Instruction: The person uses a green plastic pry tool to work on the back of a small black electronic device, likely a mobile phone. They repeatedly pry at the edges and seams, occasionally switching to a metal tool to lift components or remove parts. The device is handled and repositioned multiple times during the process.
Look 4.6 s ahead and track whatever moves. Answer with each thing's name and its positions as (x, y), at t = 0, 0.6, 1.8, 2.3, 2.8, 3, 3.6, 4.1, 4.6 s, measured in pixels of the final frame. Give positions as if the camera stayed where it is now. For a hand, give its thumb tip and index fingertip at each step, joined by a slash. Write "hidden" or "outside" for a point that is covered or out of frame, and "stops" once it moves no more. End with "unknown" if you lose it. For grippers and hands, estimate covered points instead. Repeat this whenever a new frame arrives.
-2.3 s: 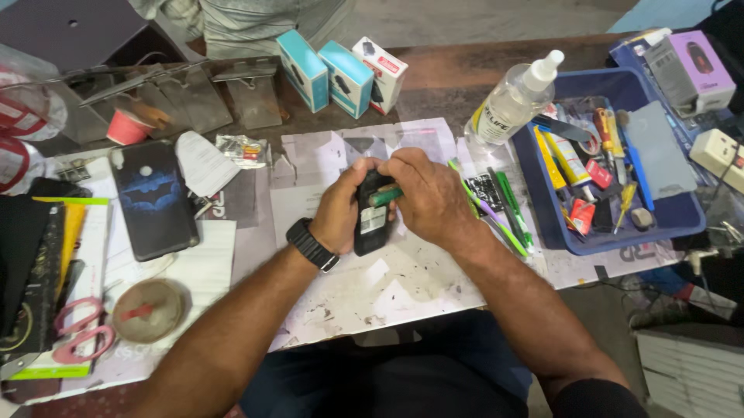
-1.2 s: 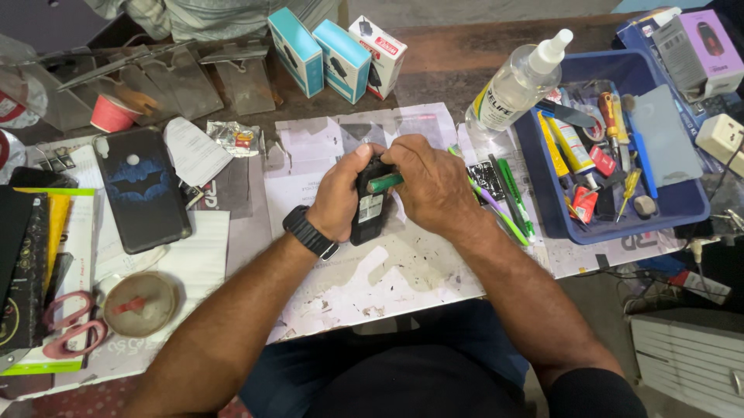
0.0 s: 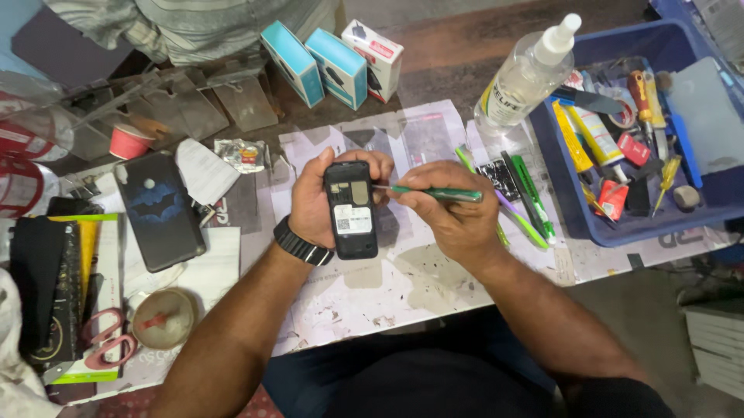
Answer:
small black phone with white label: (351, 210) (352, 209) (349, 201) (371, 191) (387, 192) (389, 195) (386, 192) (386, 194) (386, 186)
green-handled screwdriver (pry tool): (430, 192) (431, 194) (419, 190) (420, 206) (432, 207) (426, 213) (421, 219) (419, 224) (426, 202)
left hand: (323, 147)/(370, 176) (324, 147)/(370, 175) (314, 142)/(357, 160) (312, 141)/(357, 137) (371, 177)/(354, 150) (371, 176)/(361, 151) (370, 168)/(362, 140) (367, 168)/(364, 146) (366, 162)/(360, 141)
right hand: (407, 199)/(414, 187) (404, 197)/(413, 185) (400, 195)/(392, 196) (395, 226)/(406, 223) (412, 227)/(428, 220) (406, 230)/(418, 220) (399, 229)/(412, 217) (397, 231)/(411, 219) (399, 218)/(415, 216)

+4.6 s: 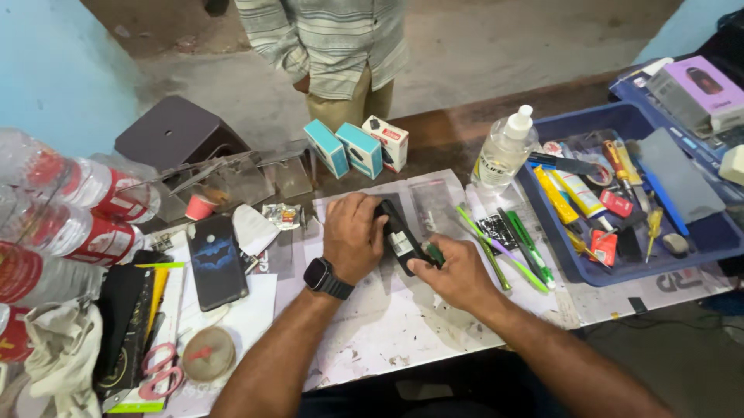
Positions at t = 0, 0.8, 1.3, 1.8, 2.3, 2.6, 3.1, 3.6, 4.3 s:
green-handled screwdriver (pry tool): (432, 251) (461, 218) (439, 241) (438, 244) (430, 252) (414, 254) (423, 204) (413, 241) (406, 206)
left hand: (382, 218)/(378, 201) (387, 226)/(381, 211) (390, 231)/(382, 213) (391, 231)/(383, 214) (389, 230)/(379, 214) (387, 227)/(375, 215) (379, 224)/(371, 216) (382, 226)/(376, 218) (382, 228)/(372, 226)
right hand: (411, 264)/(424, 264) (450, 209)/(439, 213) (428, 242)/(436, 228) (425, 245)/(438, 232) (416, 248)/(428, 237) (402, 249)/(409, 239) (408, 208)/(414, 205) (402, 239)/(407, 229) (394, 214)/(403, 210)

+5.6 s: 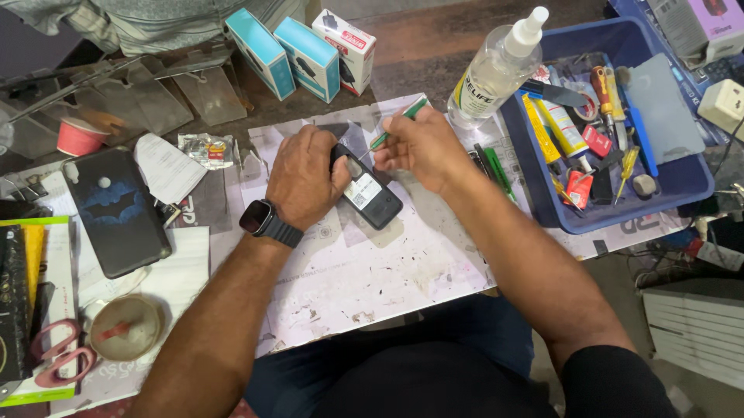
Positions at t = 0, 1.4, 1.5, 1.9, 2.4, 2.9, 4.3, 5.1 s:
green-handled screwdriver (pry tool): (395, 127) (547, 207) (457, 152) (418, 166) (402, 176) (404, 145) (401, 147) (406, 158)
right hand: (388, 121)/(388, 129) (492, 176)/(501, 150) (439, 162)/(451, 139) (406, 172)/(414, 160) (388, 178)/(398, 163) (387, 147)/(395, 142) (385, 151)/(394, 142) (389, 159)/(396, 147)

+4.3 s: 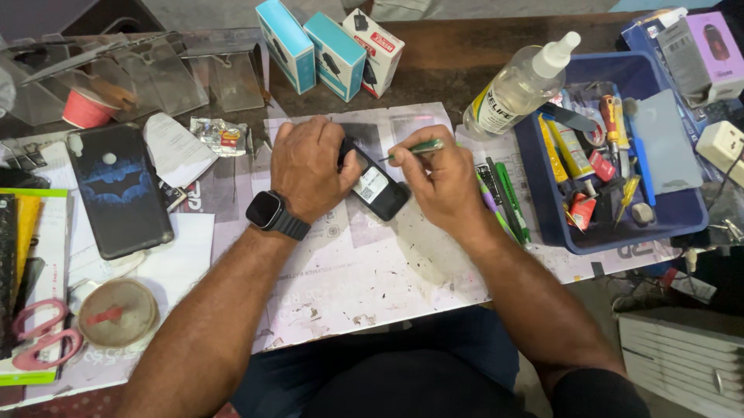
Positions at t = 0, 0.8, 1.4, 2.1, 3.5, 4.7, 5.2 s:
green-handled screwdriver (pry tool): (415, 150) (421, 160) (402, 151) (388, 152) (407, 142) (438, 119) (391, 128)
left hand: (353, 156)/(338, 142) (353, 150)/(344, 127) (351, 151)/(339, 142) (349, 151)/(336, 144) (350, 150)/(346, 134) stops
right hand: (398, 152)/(408, 144) (404, 160)/(412, 149) (383, 159)/(390, 151) (373, 156)/(382, 149) (409, 133)/(404, 140) (439, 114)/(425, 133) (386, 137)/(393, 145)

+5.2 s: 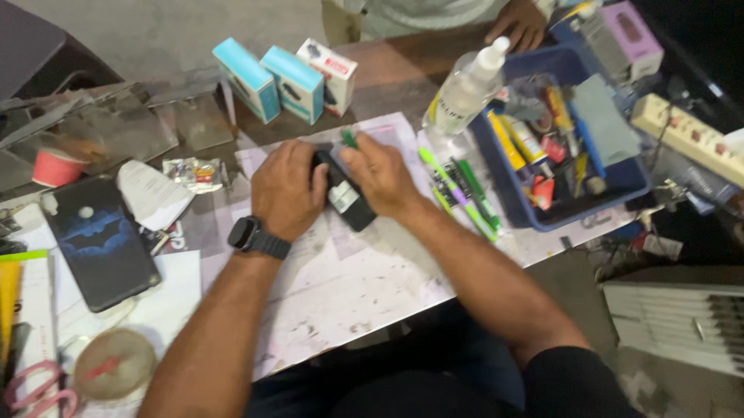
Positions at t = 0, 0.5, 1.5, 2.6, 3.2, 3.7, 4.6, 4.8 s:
small black phone with white label: (343, 192) (354, 190) (350, 178) (361, 185) (362, 185) (366, 189) (368, 184) (358, 190)
green-handled screwdriver (pry tool): (351, 143) (359, 158) (361, 141) (365, 136) (371, 137) (373, 139) (385, 140) (547, 282)
left hand: (323, 164)/(314, 152) (337, 162)/(333, 151) (333, 147)/(328, 134) (341, 158)/(331, 144) (337, 150)/(333, 157) (338, 150)/(339, 157) (348, 149)/(349, 153) (341, 156)/(339, 162)
right hand: (347, 152)/(356, 158) (353, 169)/(362, 163) (348, 151)/(354, 159) (355, 148)/(338, 146) (348, 163)/(340, 150) (355, 159)/(347, 145) (362, 155)/(360, 144) (477, 220)/(467, 204)

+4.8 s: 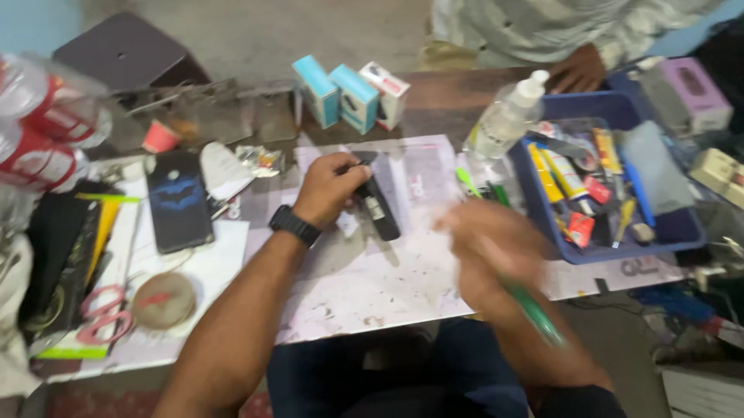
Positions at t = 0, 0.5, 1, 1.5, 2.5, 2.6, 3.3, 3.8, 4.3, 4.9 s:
small black phone with white label: (375, 203) (379, 190) (366, 219) (370, 213) (377, 201) (379, 202) (374, 205) stops
green-handled screwdriver (pry tool): (521, 300) (529, 382) (444, 314) (421, 202) (406, 220) (404, 224) (401, 211) (423, 183) (426, 185) (414, 216)
left hand: (363, 171)/(362, 176) (368, 162)/(362, 172) (353, 189)/(354, 195) (360, 180)/(357, 183) (363, 170)/(358, 180) (363, 169)/(358, 179) (363, 169)/(353, 180) (364, 173)/(349, 183) (361, 174)/(350, 181) (357, 176)/(348, 181)
right hand: (462, 233)/(453, 216) (485, 291)/(441, 267) (446, 333)/(414, 283) (411, 205)/(415, 191) (393, 216)/(402, 207) (390, 219)/(398, 209) (386, 209)/(393, 199) (414, 185)/(420, 177) (419, 183)/(426, 178) (404, 216)/(411, 206)

